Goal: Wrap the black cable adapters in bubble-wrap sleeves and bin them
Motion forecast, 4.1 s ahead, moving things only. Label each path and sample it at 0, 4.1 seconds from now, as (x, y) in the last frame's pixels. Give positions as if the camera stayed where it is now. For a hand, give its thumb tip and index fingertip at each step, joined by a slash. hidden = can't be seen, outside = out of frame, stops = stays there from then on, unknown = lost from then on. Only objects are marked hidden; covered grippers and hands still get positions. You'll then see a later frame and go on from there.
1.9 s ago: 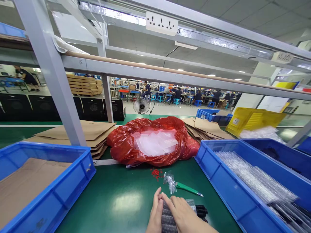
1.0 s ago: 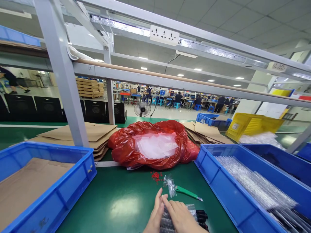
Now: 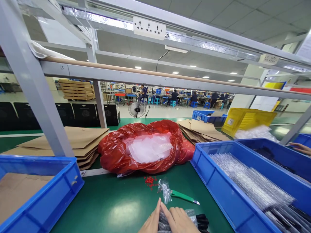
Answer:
left hand: (164, 225)/(160, 201) outside
right hand: (170, 219)/(161, 203) (169, 191)/(162, 183)

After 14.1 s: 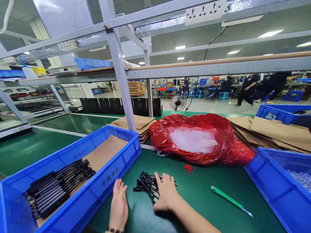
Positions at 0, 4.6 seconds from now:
bunch of black cable adapters: (152, 186) (164, 170)
left hand: (128, 186)/(125, 180) (149, 172)/(168, 158)
right hand: (154, 211)/(155, 173) (186, 190)/(190, 190)

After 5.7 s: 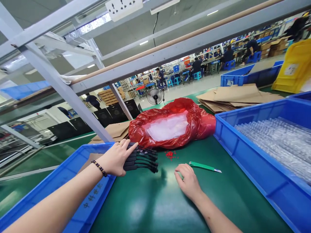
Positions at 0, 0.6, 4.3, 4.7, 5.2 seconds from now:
bunch of black cable adapters: (136, 159) (146, 162) (143, 163) stops
bunch of black cable adapters: hidden (34, 227) (48, 191) (113, 196) (133, 213)
left hand: (123, 170)/(138, 143) (137, 177)/(138, 155) (29, 206)/(66, 159) (98, 201)/(133, 169) outside/(143, 180)
right hand: (177, 171)/(176, 174) (174, 173)/(174, 177) (166, 191)/(169, 189) (163, 165)/(158, 168) (183, 155)/(182, 163)

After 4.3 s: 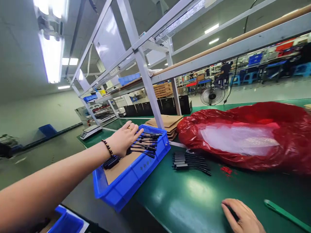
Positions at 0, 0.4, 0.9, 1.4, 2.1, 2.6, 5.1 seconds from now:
bunch of black cable adapters: (136, 146) (186, 177) (190, 202) (217, 214) (202, 206) (192, 187) (192, 181)
left hand: (126, 149)/(143, 129) (167, 172)/(200, 163) (171, 207)/(198, 179) (197, 200)/(210, 216) (194, 183)/(190, 195) (193, 209)/(184, 174) (118, 162)/(119, 156)
right hand: (221, 208)/(222, 207) (236, 179)/(220, 176) (267, 183)/(256, 191) outside/(203, 204) (205, 231)/(187, 186) (192, 207)/(182, 174) (221, 192)/(218, 182)

